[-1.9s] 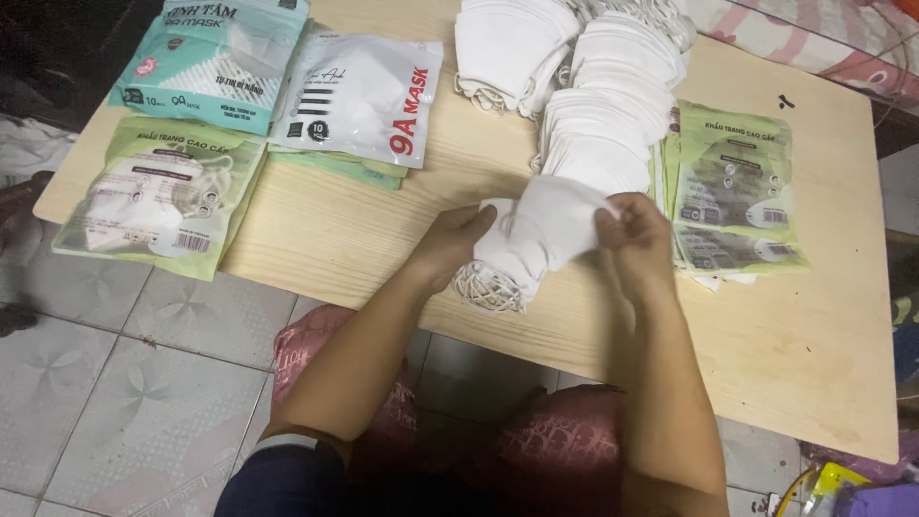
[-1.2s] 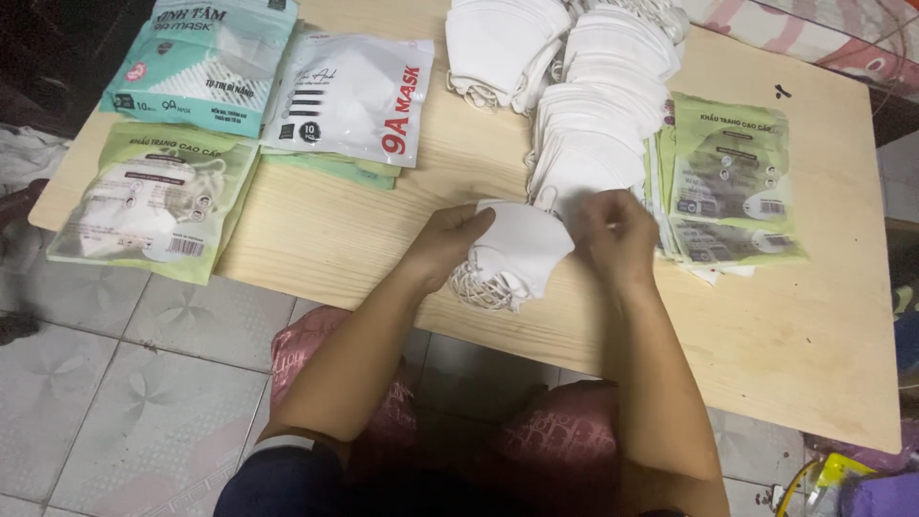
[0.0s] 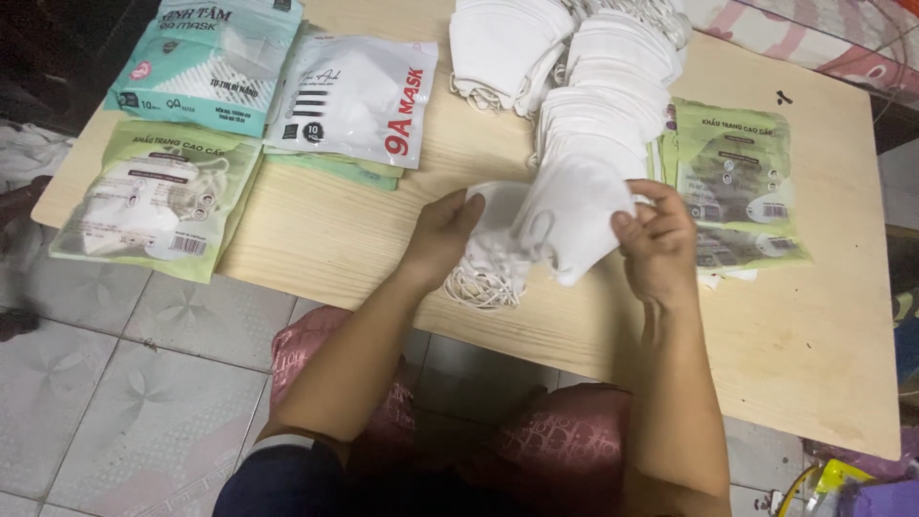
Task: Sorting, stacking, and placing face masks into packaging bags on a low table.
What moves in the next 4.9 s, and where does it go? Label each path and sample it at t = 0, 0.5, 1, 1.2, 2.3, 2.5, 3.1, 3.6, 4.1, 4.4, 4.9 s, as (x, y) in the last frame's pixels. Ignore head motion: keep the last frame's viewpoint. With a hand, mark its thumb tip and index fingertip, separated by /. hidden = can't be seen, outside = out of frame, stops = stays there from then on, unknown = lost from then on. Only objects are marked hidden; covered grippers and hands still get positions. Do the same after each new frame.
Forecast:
small stack of white face masks: (492, 244) (505, 246) (506, 248) (501, 246) (500, 228) (504, 236) (520, 245) (514, 231) (489, 227) (494, 224) (500, 225)
white folded face mask: (577, 215) (531, 233) (520, 239) hidden hidden hidden hidden hidden hidden hidden hidden
white folded face mask: hidden hidden hidden hidden hidden (593, 168) (593, 168) (600, 158) (586, 197) (531, 215) (536, 212)
left hand: (477, 200)/(490, 198) (472, 198)/(491, 199) (485, 211)/(499, 207) (481, 208)/(493, 203) (456, 187)/(468, 181) (465, 195)/(475, 187) (487, 203)/(494, 198) (481, 200)/(481, 194) (458, 186)/(467, 176) (462, 177)/(476, 174) (464, 184)/(479, 183)
right hand: (620, 208)/(634, 182) (567, 223)/(571, 204) (544, 224)/(548, 205) (539, 224)/(538, 208) (603, 196)/(643, 164) (597, 199)/(649, 154) (594, 199)/(649, 152) (649, 164)/(653, 161) (636, 180)/(640, 178) (578, 204)/(579, 197) (591, 200)/(592, 193)

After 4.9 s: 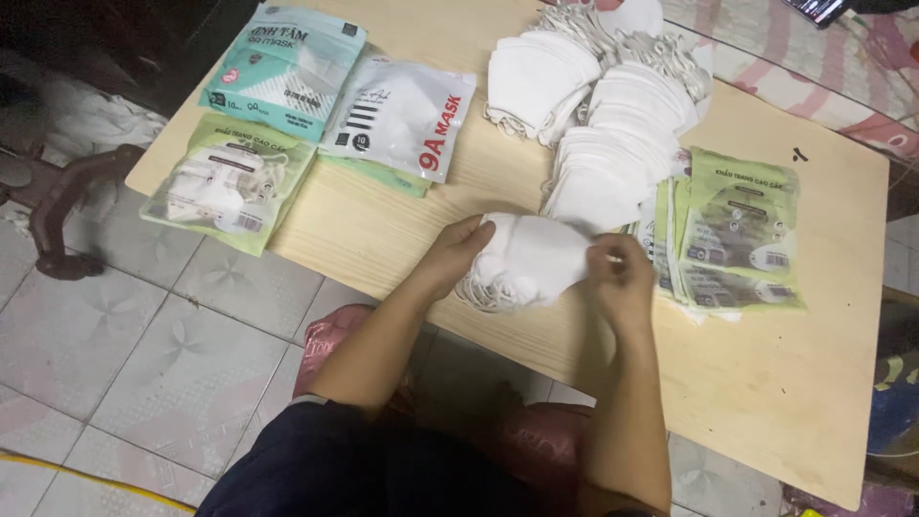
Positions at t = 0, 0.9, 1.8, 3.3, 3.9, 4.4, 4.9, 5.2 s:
white folded face mask: hidden hidden hidden hidden (598, 218) (599, 218) (595, 232) (534, 245)
left hand: (488, 226)/(500, 224) (432, 172)/(445, 157) (493, 231)/(501, 220) (496, 234)/(506, 227) (497, 229)/(504, 225) (496, 230)/(504, 226) (493, 230)/(500, 223) (485, 220)/(494, 214)
right hand: (595, 251)/(596, 245) (525, 253)/(540, 228) (598, 230)/(627, 203) (528, 262)/(534, 252) (595, 245)/(640, 220) (597, 247)/(633, 227) (611, 234)/(630, 224) (549, 241)/(571, 223)

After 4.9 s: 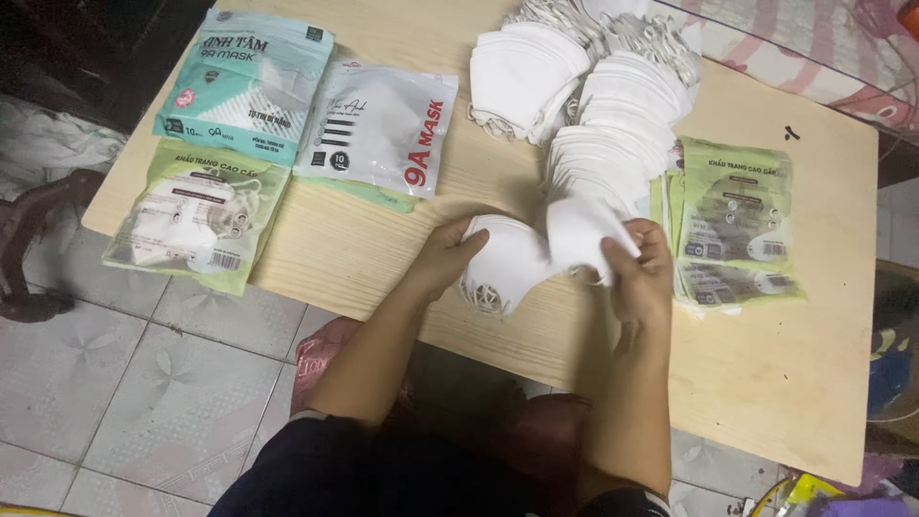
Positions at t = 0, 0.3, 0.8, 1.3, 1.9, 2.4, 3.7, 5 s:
white folded face mask: (587, 234) (524, 248) (516, 253) hidden hidden hidden hidden hidden
white folded face mask: hidden hidden hidden (590, 212) (593, 226) (520, 262) hidden hidden
white folded face mask: hidden hidden hidden hidden hidden (593, 209) (546, 251) (513, 258)
right hand: (604, 236)/(624, 225) (539, 245)/(562, 224) (544, 244)/(561, 232) (589, 245)/(635, 217) (630, 234)/(642, 236) (553, 250)/(563, 248) (576, 242)/(584, 238) (581, 237)/(608, 221)

